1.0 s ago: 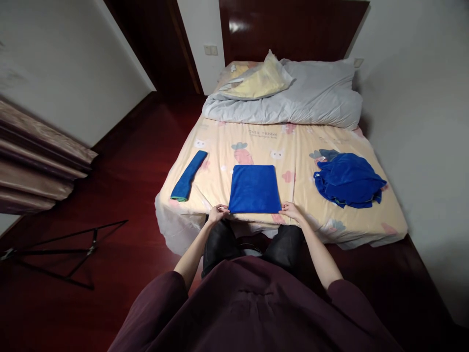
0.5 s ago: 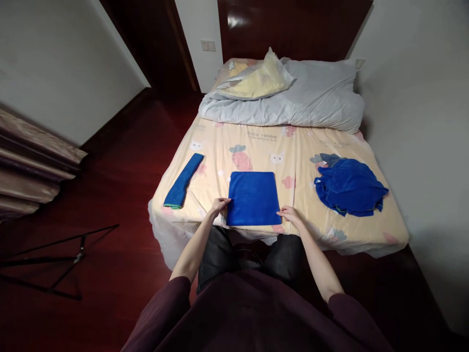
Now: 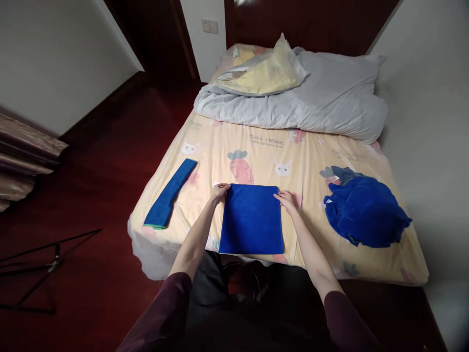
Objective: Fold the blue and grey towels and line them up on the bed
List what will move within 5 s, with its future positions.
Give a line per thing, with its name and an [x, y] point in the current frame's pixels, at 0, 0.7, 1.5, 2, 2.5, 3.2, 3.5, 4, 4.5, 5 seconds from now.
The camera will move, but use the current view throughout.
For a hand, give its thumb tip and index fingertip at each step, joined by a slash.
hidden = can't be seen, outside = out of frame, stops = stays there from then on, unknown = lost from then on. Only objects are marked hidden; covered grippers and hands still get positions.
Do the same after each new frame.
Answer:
left hand: [233, 185]/[230, 187] [229, 184]/[231, 182] [241, 249]/[242, 232] [222, 250]/[218, 238] [225, 238]/[221, 243] [218, 246]/[218, 241] [220, 249]/[220, 238] [223, 238]/[220, 235] stops
right hand: [272, 193]/[279, 195] [274, 187]/[275, 185] [255, 244]/[257, 230] [276, 254]/[280, 244] [274, 247]/[276, 247] [276, 255]/[277, 244] [270, 259]/[272, 247] [274, 247]/[276, 245] [277, 242]/[277, 246] [276, 241]/[277, 245]

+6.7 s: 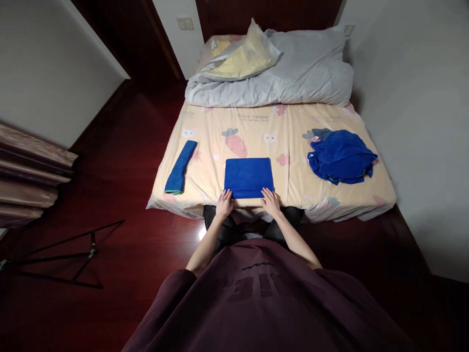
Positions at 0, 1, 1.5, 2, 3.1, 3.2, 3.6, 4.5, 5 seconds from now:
left hand: [232, 201]/[234, 192] [226, 189]/[228, 185] [225, 192]/[225, 192] [225, 192]/[225, 194] [224, 200]/[219, 193] [220, 209]/[218, 198] [228, 204]/[232, 193] stops
right hand: [263, 198]/[260, 191] [269, 191]/[269, 187] [271, 191]/[273, 194] unknown

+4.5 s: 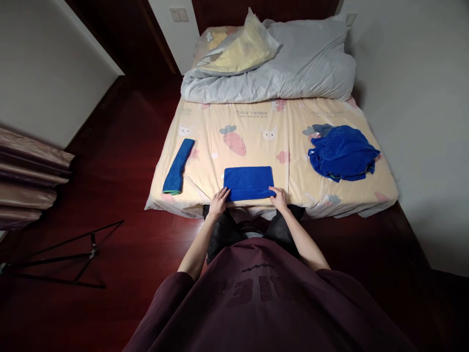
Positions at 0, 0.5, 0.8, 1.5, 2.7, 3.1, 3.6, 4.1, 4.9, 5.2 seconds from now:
left hand: [223, 203]/[231, 190] [224, 203]/[233, 192] [226, 193]/[227, 190] [226, 193]/[225, 194] [223, 197]/[221, 189] [230, 203]/[230, 189] [223, 203]/[226, 188] [226, 194]/[226, 189] [221, 188]/[220, 189] [221, 188]/[220, 188]
right hand: [273, 197]/[267, 189] [275, 198]/[269, 191] [274, 195]/[271, 189] [271, 188]/[275, 193] [276, 189]/[276, 182] [267, 197]/[262, 187] [273, 194]/[266, 184] [273, 189]/[271, 184] [271, 183]/[271, 184] [271, 182]/[272, 183]

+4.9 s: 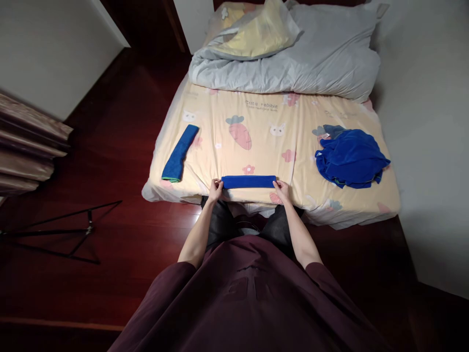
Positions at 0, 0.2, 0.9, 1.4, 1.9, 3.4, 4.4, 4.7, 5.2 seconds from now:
blue towel: [248, 182] [249, 182] [248, 181] [245, 181] [247, 178] [181, 156] [180, 150] [189, 146] [191, 145]
left hand: [222, 181]/[220, 181] [222, 180]/[221, 181] [234, 190]/[233, 177] [244, 188]/[244, 188] [237, 168]/[238, 169] [183, 156]/[180, 148] [189, 165]/[177, 148] [205, 170]/[205, 162] [196, 166]/[198, 157]
right hand: [274, 181]/[274, 183] [273, 181]/[275, 181] [262, 185]/[260, 178] [268, 181]/[264, 176] [268, 185]/[265, 178] [187, 168]/[189, 159] [198, 175]/[208, 155] [234, 198]/[237, 190] [309, 219]/[310, 218]

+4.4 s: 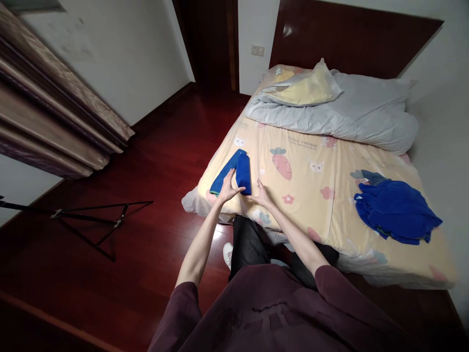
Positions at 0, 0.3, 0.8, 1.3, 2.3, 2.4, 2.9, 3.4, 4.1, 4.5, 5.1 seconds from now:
blue towel: [397, 210] [397, 210] [397, 210] [397, 210] [325, 220] [326, 221] [322, 219] [324, 218] [288, 225] [282, 225] [286, 231]
left hand: [246, 187]/[237, 170] [252, 193]/[252, 186] [242, 187]/[244, 178] [261, 243]/[268, 235] [288, 251]/[284, 248] [283, 246]/[279, 247] [278, 239]/[276, 240] [286, 242]/[283, 242] [248, 232]/[232, 236] [224, 205]/[215, 208] [223, 208]/[213, 204]
right hand: [246, 197]/[256, 179] [277, 227]/[278, 218] [356, 269]/[355, 267] [378, 218]/[381, 215] [289, 255]/[284, 249] [293, 249]/[288, 243] [297, 250]/[295, 242] [302, 248]/[302, 238] [318, 248]/[314, 243] [362, 248]/[357, 247] [396, 258]/[387, 254]

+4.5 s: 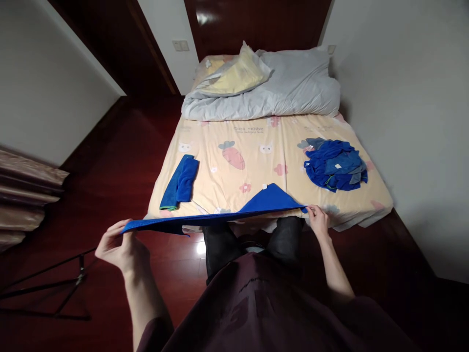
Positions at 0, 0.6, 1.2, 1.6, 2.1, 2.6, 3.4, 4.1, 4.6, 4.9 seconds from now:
blue towel: [234, 214] [236, 219] [256, 208] [252, 158] [250, 183] [252, 185] [250, 190] stops
left hand: [137, 221]/[130, 228] [141, 224]/[133, 224] [163, 185]/[161, 188] [154, 156]/[152, 158] [194, 199]/[195, 200] [196, 210]/[199, 210] [217, 199]/[217, 193] [229, 204]/[220, 195] [214, 203]/[203, 197] [213, 205]/[204, 198]
right hand: [307, 207]/[307, 208] [328, 206]/[324, 205] [332, 179]/[336, 182] [343, 155]/[341, 153] [310, 191]/[309, 190] [309, 202]/[307, 201] [274, 194]/[272, 187] [281, 199]/[286, 191] [273, 191]/[278, 182] [254, 194]/[257, 186]

